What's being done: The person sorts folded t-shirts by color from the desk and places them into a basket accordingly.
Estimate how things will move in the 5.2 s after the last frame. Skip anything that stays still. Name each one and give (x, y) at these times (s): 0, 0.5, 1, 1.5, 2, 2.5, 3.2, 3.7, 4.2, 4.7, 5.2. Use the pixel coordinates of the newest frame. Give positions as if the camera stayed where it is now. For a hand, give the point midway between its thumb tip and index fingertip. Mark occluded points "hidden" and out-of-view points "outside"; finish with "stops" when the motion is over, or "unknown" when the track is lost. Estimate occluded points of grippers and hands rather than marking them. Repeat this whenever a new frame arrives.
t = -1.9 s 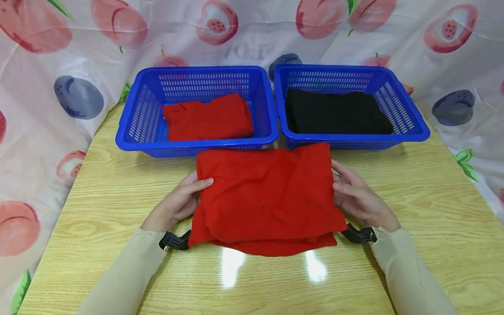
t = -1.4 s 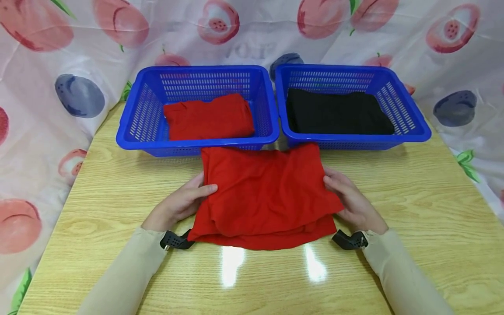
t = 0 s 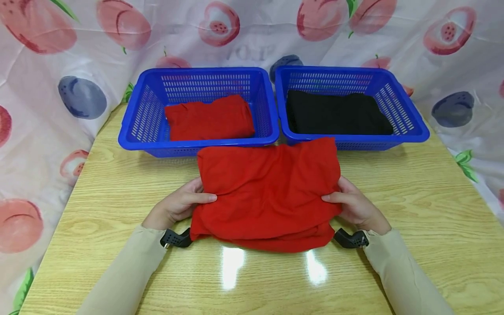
folded red t-shirt: (267, 195) (267, 194) (267, 194) (268, 196) (267, 179) (265, 175) (255, 171) (241, 155) (232, 131) (226, 111) (213, 95)
left hand: (222, 190) (219, 187) (219, 186) (219, 187) (213, 173) (208, 162) (195, 150) (178, 132) (158, 96) (151, 77) (135, 70)
right hand: (322, 187) (323, 186) (325, 187) (326, 191) (326, 180) (321, 181) (314, 171) (307, 153) (302, 129) (297, 108) (282, 80)

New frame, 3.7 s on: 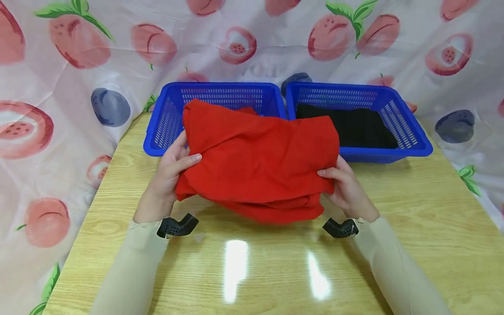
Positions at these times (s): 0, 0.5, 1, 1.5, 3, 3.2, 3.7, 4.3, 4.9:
folded red t-shirt: (257, 162) (251, 140) (247, 123) (236, 108) (229, 115) (228, 117) (226, 119) (224, 123) (224, 124)
left hand: (202, 140) (190, 108) (184, 92) (170, 86) (189, 98) (188, 99) (191, 100) (191, 110) (188, 114)
right hand: (318, 162) (314, 140) (310, 121) (297, 96) (271, 101) (269, 98) (262, 105) stops

